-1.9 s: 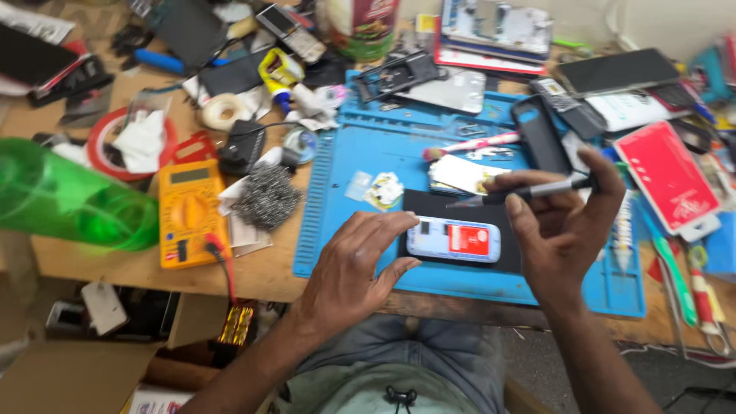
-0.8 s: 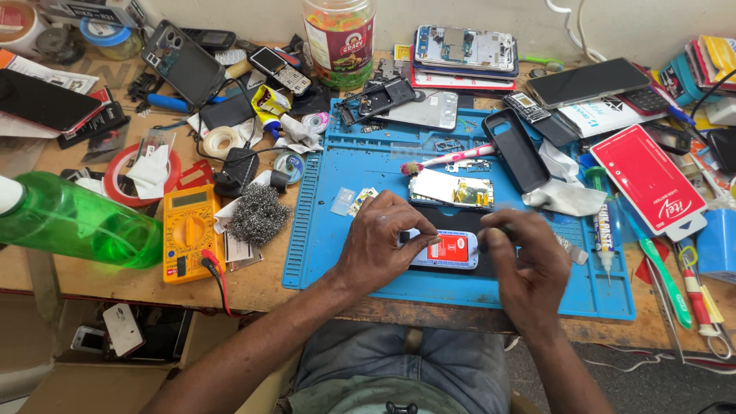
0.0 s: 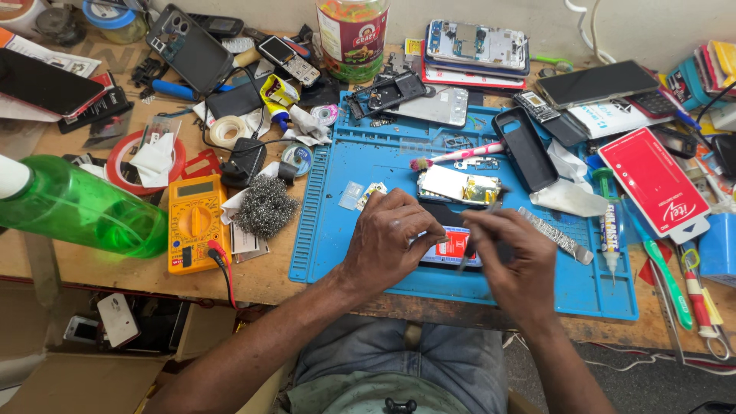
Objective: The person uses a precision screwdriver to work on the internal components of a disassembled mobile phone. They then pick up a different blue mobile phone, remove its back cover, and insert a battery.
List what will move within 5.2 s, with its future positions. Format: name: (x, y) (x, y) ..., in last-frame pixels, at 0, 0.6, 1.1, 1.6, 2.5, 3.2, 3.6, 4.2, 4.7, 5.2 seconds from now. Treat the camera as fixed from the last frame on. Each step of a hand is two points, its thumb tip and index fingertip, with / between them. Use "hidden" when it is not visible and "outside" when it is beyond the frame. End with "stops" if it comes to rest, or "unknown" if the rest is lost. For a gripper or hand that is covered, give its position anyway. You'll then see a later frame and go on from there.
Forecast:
precision screwdriver: (478, 230) (512, 231) (505, 235) (522, 225) (504, 225) (493, 232) (509, 227) (494, 241) (486, 239) (464, 217)
left hand: (442, 240)/(435, 237) (443, 241)/(437, 235) (442, 241)/(433, 237) (434, 247)/(435, 219) (430, 233)/(427, 229) (430, 240)/(424, 235) (426, 239)/(430, 215) (433, 273)/(429, 229) stops
right hand: (471, 232)/(465, 217) (499, 240)/(564, 209) (488, 246)/(550, 219) (506, 229)/(568, 212) (485, 233)/(548, 204) (474, 238)/(530, 214) (490, 232)/(555, 207) (478, 248)/(527, 223) (467, 246)/(504, 222) (451, 229)/(457, 187)

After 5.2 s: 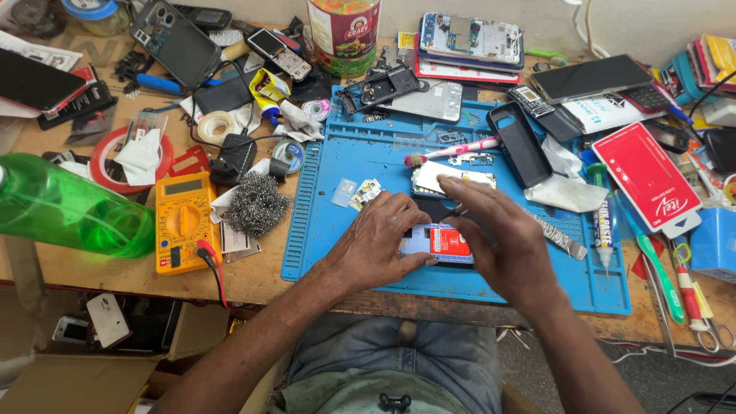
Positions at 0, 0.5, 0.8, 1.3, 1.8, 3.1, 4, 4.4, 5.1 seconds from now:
blue keypad phone with red battery: (437, 243) (439, 244) (437, 245) (436, 244) (435, 237) (250, 23) (403, 96) (423, 132) (373, 106)
precision screwdriver: (458, 212) (459, 207) (460, 207) (457, 203) (463, 200) hidden (570, 226) stops
left hand: (432, 265)/(424, 224) (430, 265)/(422, 227) (429, 266)/(423, 227) (428, 264)/(420, 228) (428, 257)/(420, 219) outside (414, 112)/(413, 87) (414, 139)/(411, 117) (391, 123)/(379, 97)
right hand: (445, 224)/(451, 182) (445, 223)/(451, 176) (445, 221)/(455, 175) (441, 217)/(443, 169) (444, 209)/(462, 163) (482, 121)/(484, 102) (428, 136)/(423, 123) (445, 144)/(445, 119) (683, 81)/(697, 68)

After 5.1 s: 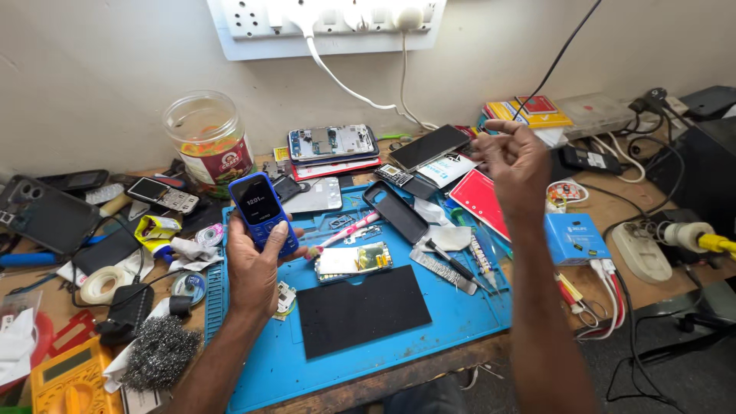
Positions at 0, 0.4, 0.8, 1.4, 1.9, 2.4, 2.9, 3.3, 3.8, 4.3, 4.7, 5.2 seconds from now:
blue keypad phone with red battery: (263, 214) (262, 214) (262, 212) (260, 216) (256, 217) (194, 198) (118, 170) (325, 163) (292, 186) (278, 185) (268, 179) (37, 196)
red itel package: (480, 201) (480, 201) (501, 206) (490, 171) (547, 149) (483, 209) (488, 209) (491, 208) stops
left hand: (284, 223)/(267, 204) (281, 224)/(266, 205) (282, 223)/(266, 205) (280, 226)/(262, 207) (277, 228)/(259, 206) (218, 207)/(191, 192) (156, 185)/(117, 169) (338, 190)/(322, 170) (287, 198)/(288, 171) (280, 202)/(277, 170) (284, 227)/(272, 169) (27, 207)/(27, 179)
right hand: (479, 139)/(483, 128) (425, 206)/(424, 193) (426, 202)/(426, 196) (503, 192)/(500, 181) (570, 151)/(566, 137) (502, 198)/(495, 176) (421, 216)/(413, 199) (385, 223)/(376, 203) (372, 204)/(368, 187) (368, 210)/(364, 195) (386, 195)/(384, 178) (400, 188)/(402, 167)

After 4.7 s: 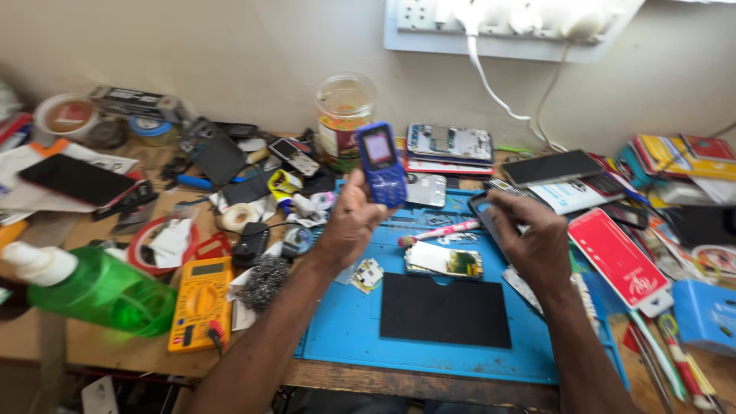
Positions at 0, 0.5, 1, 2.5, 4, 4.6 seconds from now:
blue keypad phone with red battery: (382, 166) (216, 136) (201, 158) (293, 172) (296, 175) (303, 174)
black phone case: (489, 219) (489, 219) (496, 215) (441, 215) stops
white packet with blue print: (569, 195) (569, 195) (569, 195) (565, 197) (552, 174) (548, 190)
left hand: (383, 213)/(388, 157) (210, 143)/(213, 122) (170, 162)/(217, 160) (268, 162)/(313, 144) (275, 165)/(318, 156) (283, 165)/(324, 154)
right hand: (491, 210)/(493, 193) (506, 207)/(514, 187) (496, 232)/(511, 206) (560, 166)/(553, 160) (570, 182)/(561, 170) (563, 208)/(553, 198)

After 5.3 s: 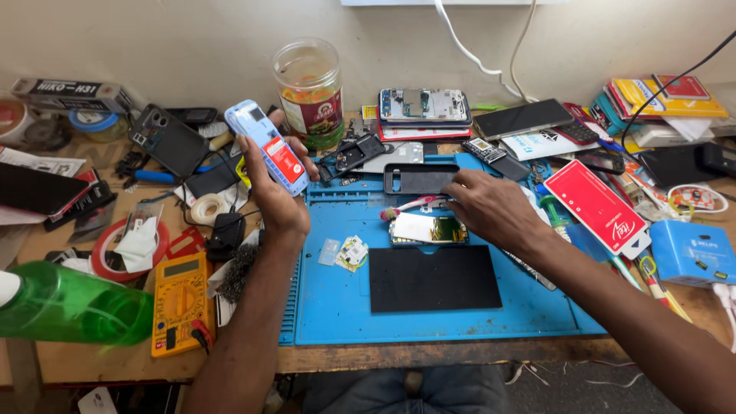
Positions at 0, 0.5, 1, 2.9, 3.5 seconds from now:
blue keypad phone with red battery: (267, 147) (270, 145) (199, 143) hidden (495, 227)
black phone case: (421, 179) (459, 159) (461, 186) (458, 194) (458, 194)
yellow multimeter: (182, 304) (182, 304) (182, 304) (162, 251) (154, 260)
dark smartphone back housing: (169, 140) (169, 140) (169, 140) (169, 140) (153, 152)
left hand: (238, 141)/(281, 114) (242, 142)/(280, 113) (174, 144)/(209, 118) (189, 249)/(187, 228) (149, 171)/(157, 156)
right hand: (450, 206)/(450, 189) (489, 184)/(491, 177) (491, 206)/(491, 191) unknown

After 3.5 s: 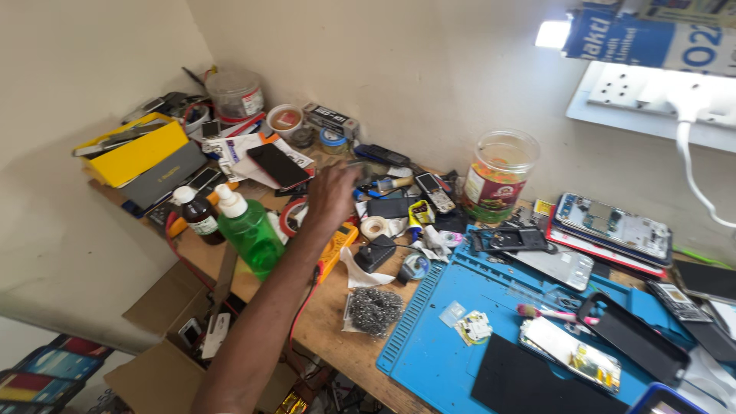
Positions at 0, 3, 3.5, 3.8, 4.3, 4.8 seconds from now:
blue keypad phone with red battery: (665, 402) hidden outside (660, 407) (541, 270) (531, 279)
dark smartphone back housing: (359, 173) hidden (339, 183) (339, 183) (339, 183) hidden
left hand: (348, 184)/(358, 175) (416, 110)/(429, 106) (623, 384)/(645, 354) (665, 401)/(680, 401) (531, 237)/(569, 245) (510, 244)/(554, 259)

